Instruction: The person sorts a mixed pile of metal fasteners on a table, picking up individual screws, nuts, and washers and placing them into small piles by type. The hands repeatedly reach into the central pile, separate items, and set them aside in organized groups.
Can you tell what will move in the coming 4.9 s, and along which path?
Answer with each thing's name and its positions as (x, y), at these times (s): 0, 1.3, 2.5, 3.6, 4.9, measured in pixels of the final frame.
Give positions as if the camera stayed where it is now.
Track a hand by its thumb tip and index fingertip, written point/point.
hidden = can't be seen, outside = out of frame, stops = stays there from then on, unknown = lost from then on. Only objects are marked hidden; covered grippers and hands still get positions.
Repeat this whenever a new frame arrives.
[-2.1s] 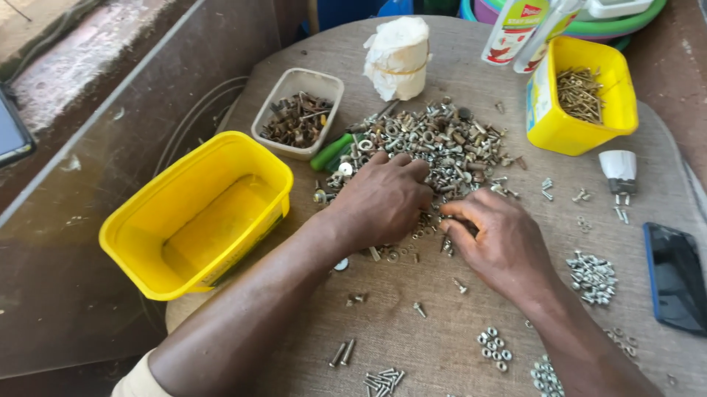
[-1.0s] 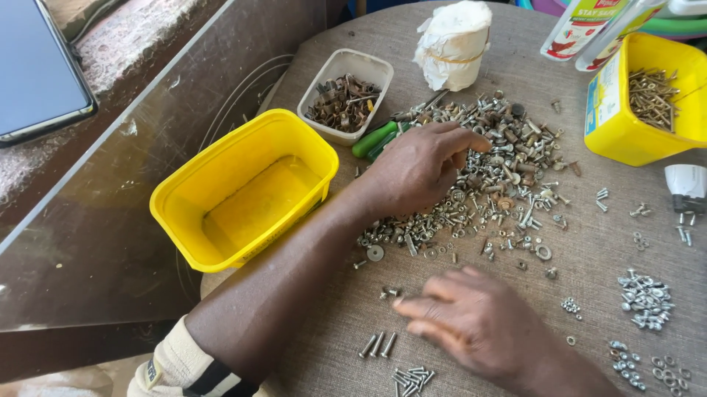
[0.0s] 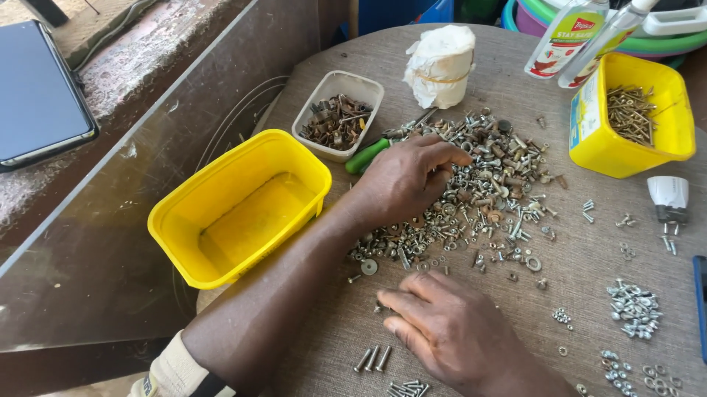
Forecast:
small bunch of short screws: (380, 307) (483, 221) (616, 230) hidden hidden
left hand: (444, 168)/(469, 159) (444, 184)/(458, 175) (430, 184)/(442, 173) (446, 218)/(447, 213) (443, 211)/(448, 209)
right hand: (387, 320)/(379, 292) (497, 229)/(486, 211) (622, 242)/(621, 212) (523, 222)/(506, 216) (526, 232)/(525, 230)

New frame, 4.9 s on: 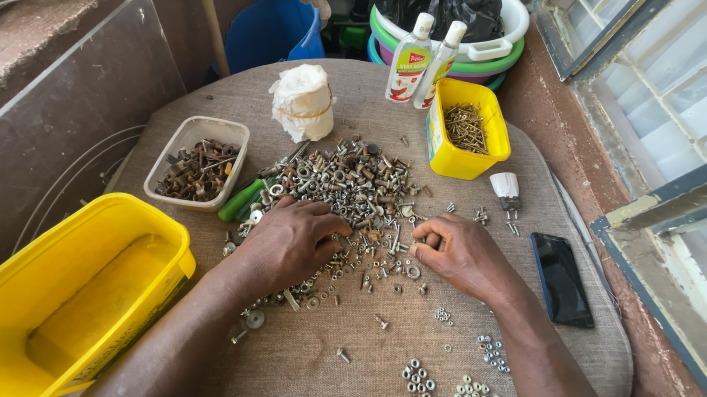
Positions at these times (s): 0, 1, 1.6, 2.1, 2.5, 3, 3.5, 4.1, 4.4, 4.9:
silver hex nut: hidden hidden hidden (404, 328) (396, 338) (389, 351) (392, 363) stops
left hand: (340, 242)/(347, 238) (346, 243)/(346, 236) (344, 241)/(345, 235) (345, 236)/(350, 226) (344, 238)/(349, 226) (343, 237)/(350, 225) (340, 236)/(347, 226) (333, 221)/(346, 215) (334, 221)/(346, 213) (335, 228)/(342, 218)
right hand: (417, 245)/(417, 243) (419, 215)/(415, 207) (420, 210)/(415, 210) (405, 330)/(407, 336) (408, 336)/(396, 338) (396, 350)/(393, 353) (414, 278)/(414, 280) (379, 342)/(381, 326) (375, 328)/(375, 327) (382, 327)/(375, 327)

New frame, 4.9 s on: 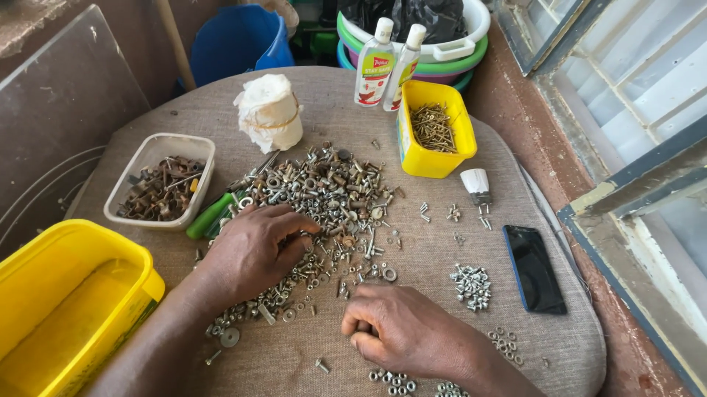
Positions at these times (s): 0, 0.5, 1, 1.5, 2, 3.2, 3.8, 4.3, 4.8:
short silver screw: hidden hidden (408, 273) (487, 230) (427, 221) (482, 220) (457, 226) (454, 221) (426, 239)
left hand: (308, 241)/(316, 229) (310, 242)/(317, 229) (310, 241)/(317, 229) (308, 239)/(319, 227) (306, 230)/(321, 222) (292, 227)/(302, 215) stops
right hand: (362, 338)/(355, 339) (367, 339)/(354, 336) (412, 277)/(402, 281) (492, 234)/(489, 212) (436, 225)/(432, 214) (489, 224)/(486, 216) (466, 225)/(458, 218) (463, 222)/(458, 214) (439, 239)/(429, 236)

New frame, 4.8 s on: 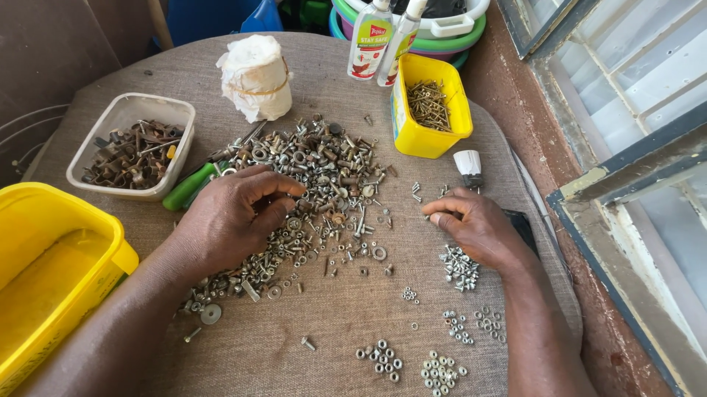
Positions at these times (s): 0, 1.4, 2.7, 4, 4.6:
right hand: (437, 217)/(428, 214) (424, 199)/(419, 191) (363, 238)/(359, 228) (379, 224)/(368, 215) (368, 222)/(370, 216)

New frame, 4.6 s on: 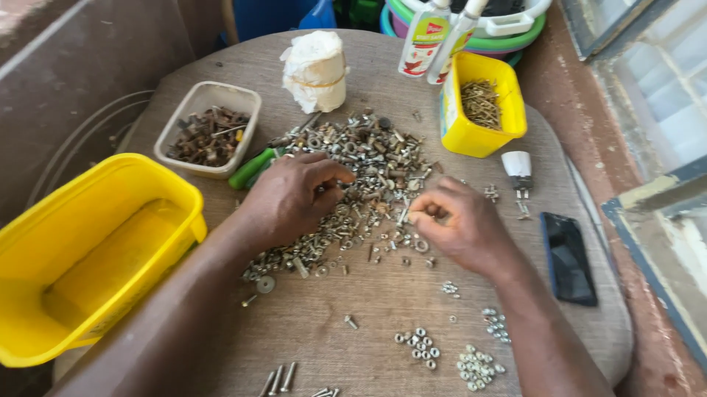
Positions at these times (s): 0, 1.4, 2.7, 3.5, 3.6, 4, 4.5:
right hand: (414, 219)/(417, 213) (402, 262)/(395, 262) (373, 302)/(365, 298) (420, 230)/(413, 227) (418, 232)/(414, 227) (416, 234)/(416, 229) (418, 231)/(421, 236)

